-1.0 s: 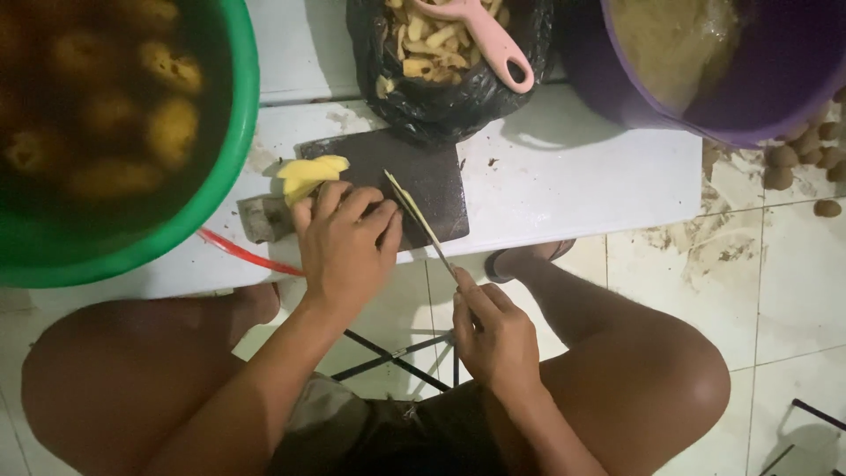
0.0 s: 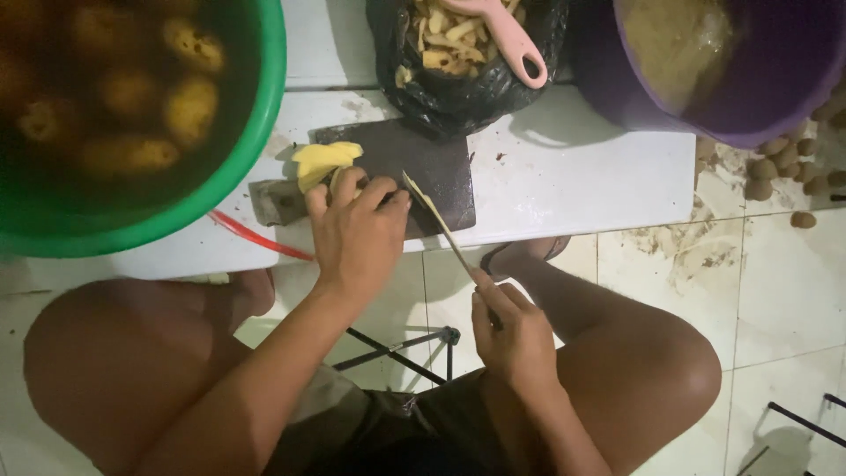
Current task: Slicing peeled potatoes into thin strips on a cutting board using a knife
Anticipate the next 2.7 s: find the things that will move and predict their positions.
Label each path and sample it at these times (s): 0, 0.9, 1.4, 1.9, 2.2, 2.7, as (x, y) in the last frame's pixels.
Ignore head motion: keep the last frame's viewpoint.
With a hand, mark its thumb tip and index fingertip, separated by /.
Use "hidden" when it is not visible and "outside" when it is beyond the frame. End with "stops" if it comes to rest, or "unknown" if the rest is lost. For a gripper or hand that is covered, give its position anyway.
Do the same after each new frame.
kitchen knife: (448, 237) (452, 229) (450, 230) (454, 226) (503, 200) (511, 202)
left hand: (406, 200)/(404, 202) (405, 222)/(411, 198) (418, 225)/(416, 182) (390, 188)/(407, 160) (418, 193)/(427, 182) (412, 182)/(425, 183)
right hand: (481, 300)/(474, 275) (476, 270)/(460, 247) (473, 276)/(461, 257) (482, 277)/(466, 249) (516, 260)/(500, 226) (521, 256)/(493, 256)

